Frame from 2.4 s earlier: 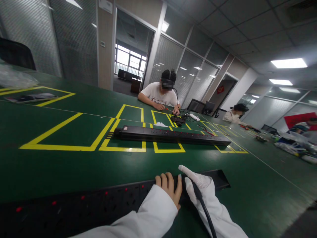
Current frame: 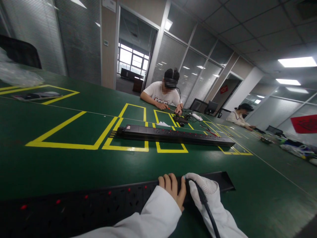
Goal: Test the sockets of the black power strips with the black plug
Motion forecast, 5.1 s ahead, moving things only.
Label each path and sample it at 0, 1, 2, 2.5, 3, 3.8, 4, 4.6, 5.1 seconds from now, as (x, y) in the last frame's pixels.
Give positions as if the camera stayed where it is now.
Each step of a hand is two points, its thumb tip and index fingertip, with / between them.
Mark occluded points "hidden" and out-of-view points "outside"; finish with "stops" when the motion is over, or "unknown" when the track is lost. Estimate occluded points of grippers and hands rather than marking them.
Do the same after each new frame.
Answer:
black plug with cable: (190, 184) (192, 183) (193, 183) (213, 174) (207, 180) (200, 184) (199, 181) stops
long black power strip: (111, 207) (111, 206) (112, 207) (112, 206) (118, 205) (121, 205) (121, 204) stops
left hand: (184, 203)/(183, 177) (183, 204)/(183, 177) (184, 204)/(183, 177) (183, 204)/(184, 177) (182, 204)/(183, 177) (185, 204)/(185, 176) (195, 204)/(191, 175) (196, 199)/(192, 174) (196, 199)/(192, 175)
right hand: (191, 180)/(186, 176) (193, 181)/(188, 175) (194, 179)/(190, 175) (218, 169)/(209, 167) (212, 183)/(208, 174) (200, 181)/(194, 173) (200, 180)/(194, 170) (200, 181)/(196, 174) (200, 181)/(196, 173)

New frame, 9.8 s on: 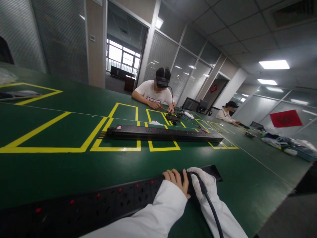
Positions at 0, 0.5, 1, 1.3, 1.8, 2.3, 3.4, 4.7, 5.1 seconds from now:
black plug with cable: (191, 176) (192, 176) (192, 176) (193, 175) (200, 175) (216, 169) (198, 174) stops
long black power strip: (111, 205) (111, 205) (110, 204) (111, 204) (110, 205) (113, 203) (119, 200) stops
left hand: (188, 193)/(184, 170) (188, 193)/(185, 170) (187, 193)/(185, 170) (187, 193)/(185, 170) (187, 193)/(184, 170) (188, 193)/(185, 171) (192, 193)/(192, 169) stops
right hand: (193, 173)/(189, 170) (193, 174)/(189, 170) (194, 176)/(190, 170) (194, 173)/(190, 169) (203, 169)/(197, 168) (215, 172)/(212, 165) (199, 175)/(197, 167) stops

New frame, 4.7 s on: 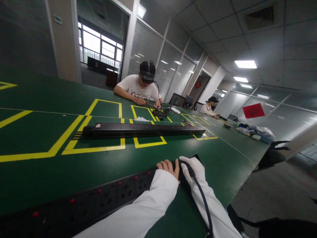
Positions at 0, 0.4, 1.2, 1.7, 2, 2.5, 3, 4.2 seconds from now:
right hand: (184, 164)/(181, 158) (183, 164)/(181, 158) (183, 164)/(181, 158) (184, 164)/(181, 157) (184, 164)/(181, 158) (183, 164)/(181, 159) (184, 162)/(180, 159) (187, 158)/(182, 158)

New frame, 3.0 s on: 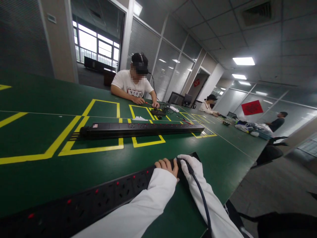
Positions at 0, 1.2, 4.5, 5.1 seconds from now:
long black power strip: (99, 202) (99, 202) (81, 192) (93, 169)
black power strip with sticker: (149, 130) (149, 130) (149, 130) (159, 128)
right hand: (182, 160)/(179, 157) (185, 156)/(180, 156) (157, 178)/(149, 149) (145, 132)/(146, 122)

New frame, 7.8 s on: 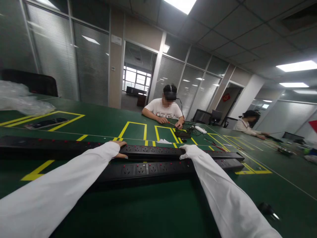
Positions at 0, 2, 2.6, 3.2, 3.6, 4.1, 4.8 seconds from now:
black plug with cable: (266, 209) hidden (136, 202) (129, 226) (125, 224) (129, 221) (131, 213)
long black power strip: (134, 151) (118, 154) stops
black power strip with sticker: (166, 170) (183, 198) (190, 211) (196, 210) (192, 209) (194, 211) (192, 210)
left hand: (125, 150)/(126, 145) (122, 214)/(118, 184) (110, 236)/(108, 194) (124, 207)/(127, 187) (126, 232)/(135, 190) (129, 236)/(138, 190) (124, 234)/(138, 192)

